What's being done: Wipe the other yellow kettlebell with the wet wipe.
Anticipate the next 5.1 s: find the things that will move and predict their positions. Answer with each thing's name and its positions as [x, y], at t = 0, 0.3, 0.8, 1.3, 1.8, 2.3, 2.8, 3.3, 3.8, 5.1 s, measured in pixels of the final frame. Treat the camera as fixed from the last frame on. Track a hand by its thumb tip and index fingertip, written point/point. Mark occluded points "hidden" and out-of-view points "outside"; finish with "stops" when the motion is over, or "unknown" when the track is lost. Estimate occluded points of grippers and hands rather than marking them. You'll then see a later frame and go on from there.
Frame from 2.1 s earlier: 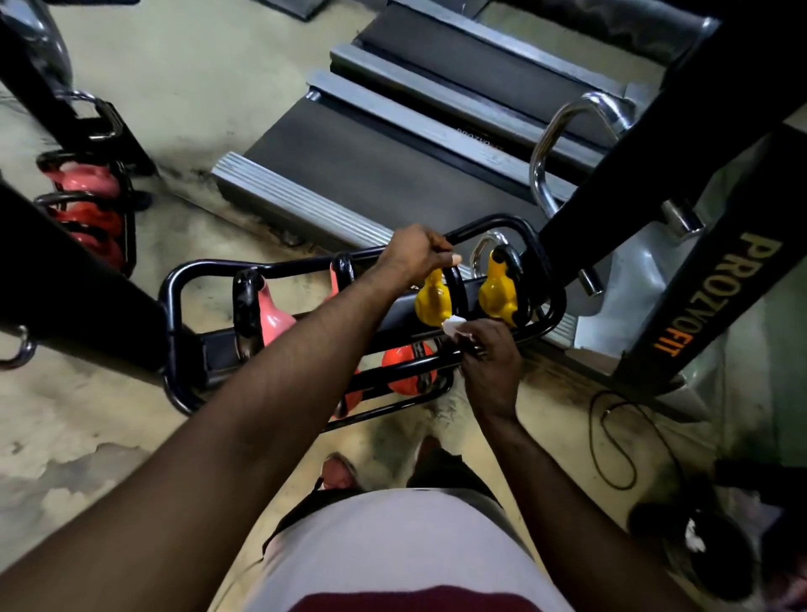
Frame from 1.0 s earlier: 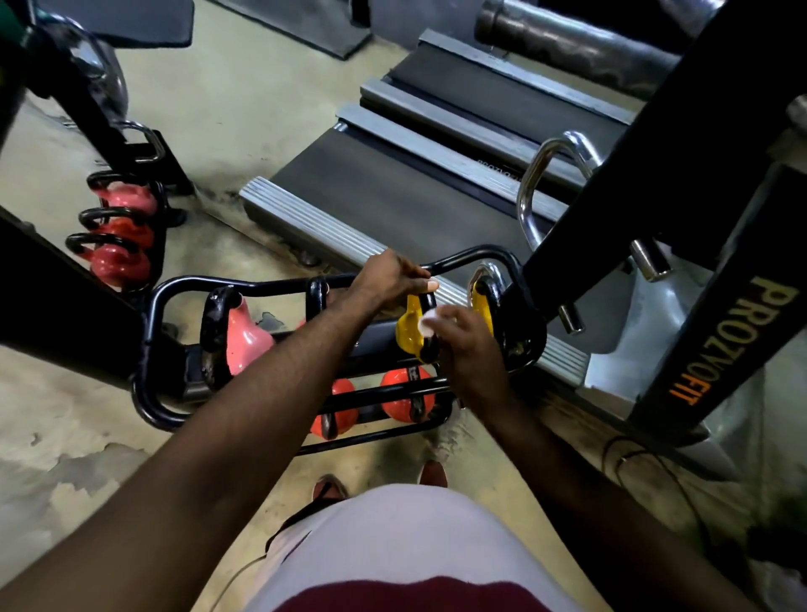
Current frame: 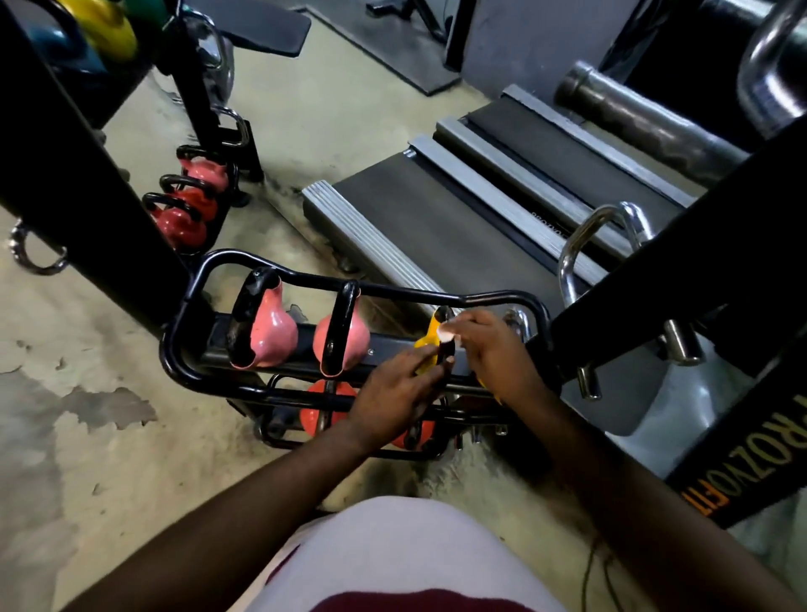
white wet wipe: [445, 334] [440, 328] [439, 311] [458, 341] [440, 326] [447, 319] [454, 312] [457, 320] [438, 324] [442, 348]
left hand: [438, 391]/[449, 360] [437, 390]/[450, 360] [437, 393]/[450, 355] [434, 393]/[449, 358] [443, 390]/[453, 358] [446, 390]/[455, 358] [440, 390]/[450, 359] [443, 389]/[451, 362] [446, 390]/[455, 361] [458, 313]/[457, 308]
right hand: [459, 339]/[441, 333] [460, 326]/[438, 326] [451, 307]/[435, 317] [459, 350]/[453, 340] [440, 319]/[433, 322] [439, 333]/[441, 334] [451, 316]/[449, 314] [452, 336]/[449, 319] [435, 310]/[437, 315] [447, 370]/[446, 347]

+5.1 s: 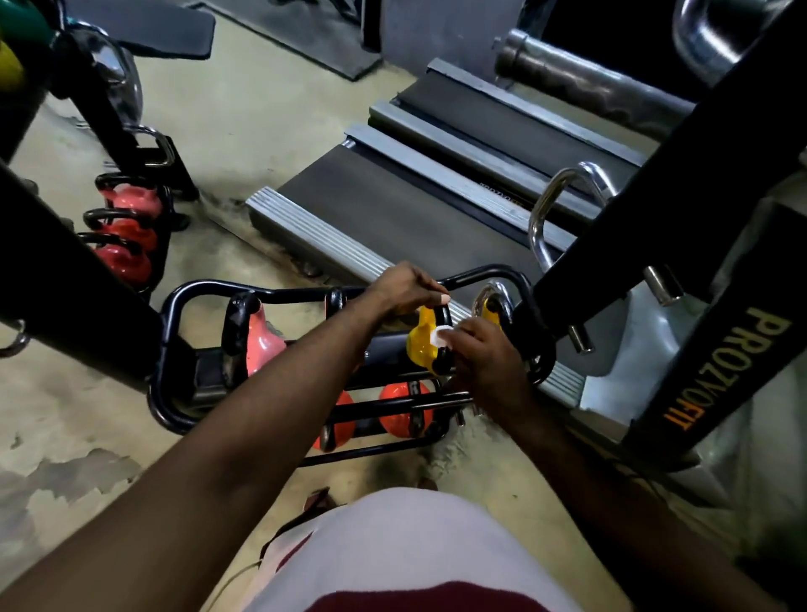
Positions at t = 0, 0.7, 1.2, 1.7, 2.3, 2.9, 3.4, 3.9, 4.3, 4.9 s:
white wet wipe: [440, 336] [446, 320] [450, 309] [455, 324] [451, 345] [447, 333] [464, 342] [455, 336] [482, 328] [493, 314]
left hand: [448, 299]/[444, 293] [450, 295]/[449, 291] [445, 297]/[441, 290] [448, 298]/[441, 290] [451, 307]/[439, 290] [467, 295]/[451, 283] [458, 296]/[441, 284] [449, 309]/[437, 294] [448, 308]/[444, 292] [492, 315]/[481, 299]
right hand: [450, 356]/[443, 334] [446, 336]/[449, 327] [449, 315]/[446, 310] [451, 329]/[450, 325] [455, 354]/[455, 352] [448, 341]/[449, 331] [463, 350]/[463, 347] [452, 344]/[452, 337] [496, 330]/[495, 319] [497, 322]/[495, 308]

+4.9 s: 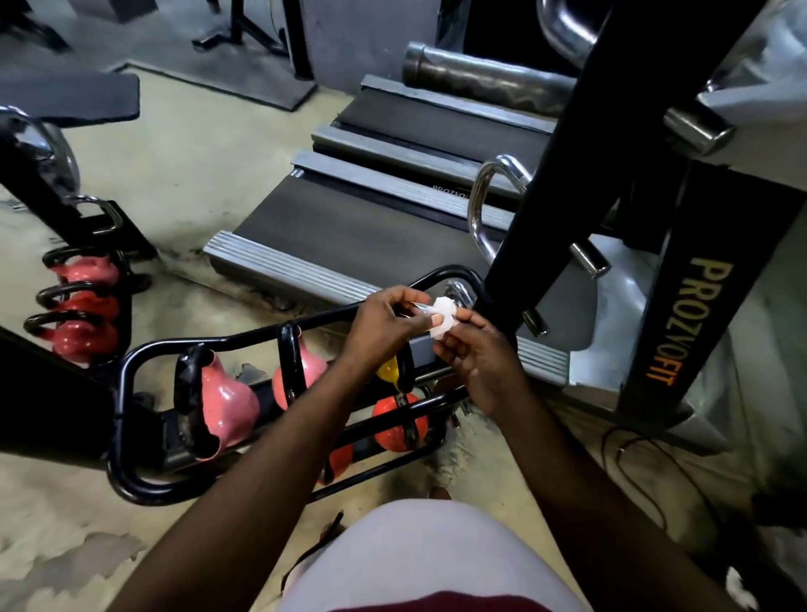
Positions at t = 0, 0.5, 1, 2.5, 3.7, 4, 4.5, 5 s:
white wet wipe: [441, 317] [474, 321] [462, 347] [459, 337] [465, 327] [474, 331] [466, 324] [453, 333]
left hand: [441, 318]/[429, 305] [472, 296]/[466, 289] [476, 303]/[467, 299] [461, 302]/[453, 299] [466, 302]/[454, 296] [466, 299]/[458, 296] [465, 374]/[471, 348] [465, 375]/[468, 345]
right hand: [447, 324]/[442, 311] [480, 330]/[472, 317] [464, 358]/[466, 358] [475, 348]/[463, 338] [476, 335]/[466, 321] [482, 334]/[475, 324] [472, 328]/[459, 320] [460, 337]/[450, 334]

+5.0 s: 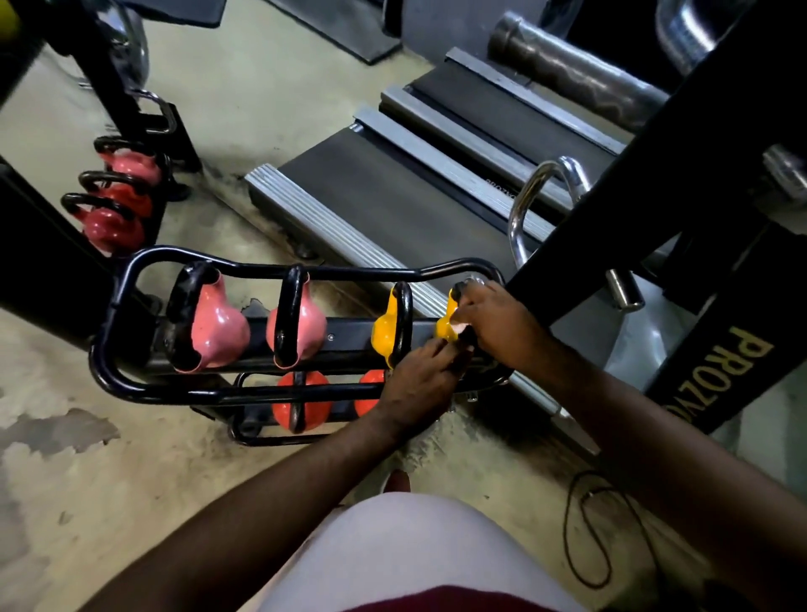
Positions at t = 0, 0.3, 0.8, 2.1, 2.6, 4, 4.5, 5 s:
white wet wipe: [458, 326] [469, 301] [457, 291] hidden [465, 280] [465, 287] [477, 295] [469, 316]
left hand: [458, 371]/[470, 342] [461, 364]/[471, 332] [462, 368]/[470, 337] [457, 383]/[471, 339] [452, 371]/[468, 337] [459, 316]/[471, 290] [468, 288]/[469, 285] [474, 286]/[471, 283]
right hand: [463, 332]/[455, 327] [482, 303]/[467, 298] [463, 283]/[452, 293] [451, 296]/[457, 299] [467, 287]/[462, 288] [466, 289]/[459, 289] [473, 307]/[472, 297] [471, 320]/[469, 312]

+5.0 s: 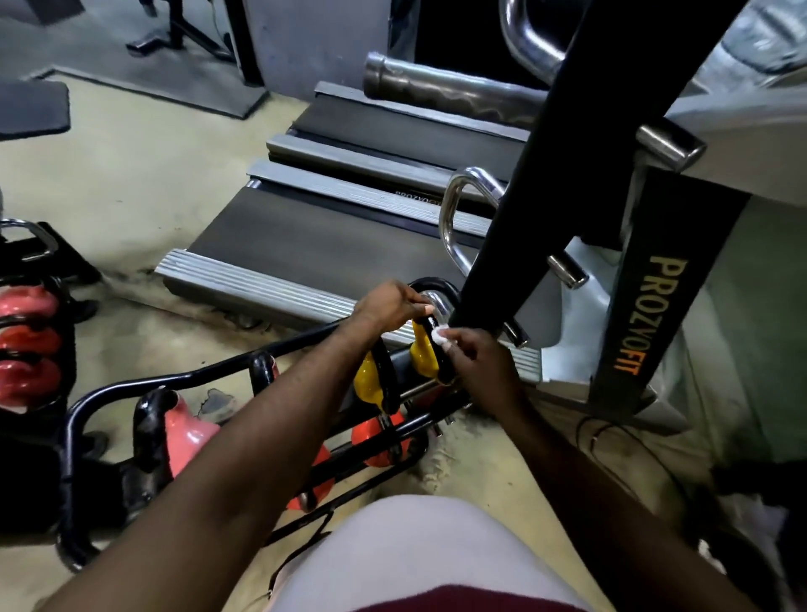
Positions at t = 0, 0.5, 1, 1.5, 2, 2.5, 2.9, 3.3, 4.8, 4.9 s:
white wet wipe: [441, 337] [442, 338] [443, 338] [444, 339] [453, 347] [448, 381] [450, 379] [458, 369] [470, 366] [473, 379]
left hand: [434, 307]/[430, 304] [446, 313]/[428, 309] [444, 312]/[427, 306] [446, 314]/[426, 306] [443, 313]/[425, 306] [458, 324]/[431, 315] [455, 320]/[430, 313] [451, 321]/[424, 312] [447, 320]/[427, 309] [444, 328]/[434, 316]
right hand: [445, 340]/[439, 334] [436, 377]/[443, 364] [429, 352]/[433, 335] [448, 344]/[448, 335] [450, 347]/[442, 363] [443, 382]/[453, 381] [453, 391]/[460, 382] [458, 381]/[464, 351] [465, 360]/[467, 355] [469, 370]/[473, 366]

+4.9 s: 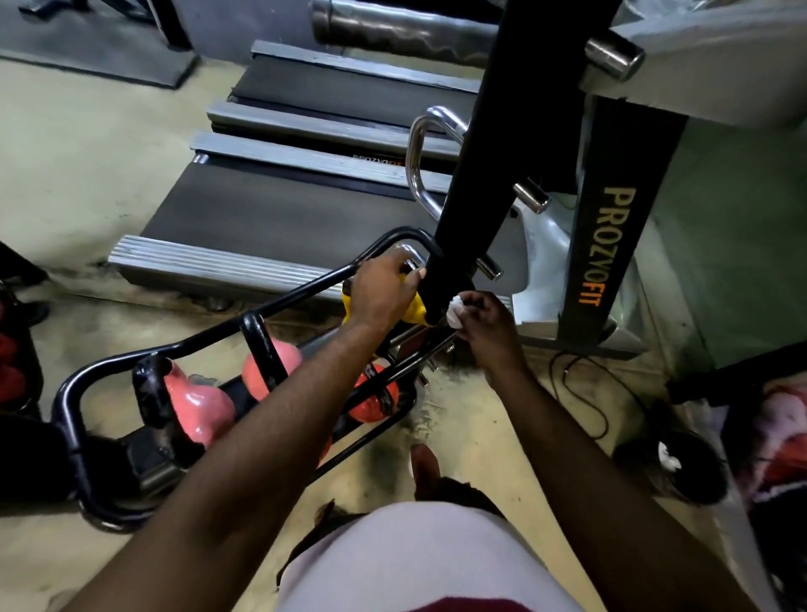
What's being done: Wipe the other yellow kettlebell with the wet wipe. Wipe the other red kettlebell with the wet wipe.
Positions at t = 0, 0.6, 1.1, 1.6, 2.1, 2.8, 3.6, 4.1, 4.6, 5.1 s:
white wet wipe: [455, 312] [381, 445] [313, 513] [301, 444] [298, 460] [303, 471] [311, 469] [311, 460] [298, 450] [288, 420]
left hand: [424, 268]/[412, 259] [336, 473]/[343, 458] [261, 531]/[268, 514] [281, 444]/[280, 426] [299, 438]/[294, 426] [295, 431]/[289, 416] [291, 429]/[288, 414] [286, 426]/[288, 415] [275, 438]/[279, 426] [302, 465]/[302, 452]
right hand: [451, 305]/[455, 300] [387, 436]/[382, 427] [315, 516]/[314, 496] [308, 445]/[300, 438] [301, 469]/[302, 465] [305, 477]/[306, 474] [312, 475]/[309, 475] [311, 460]/[313, 461] [290, 452]/[290, 452] [287, 420]/[292, 419]

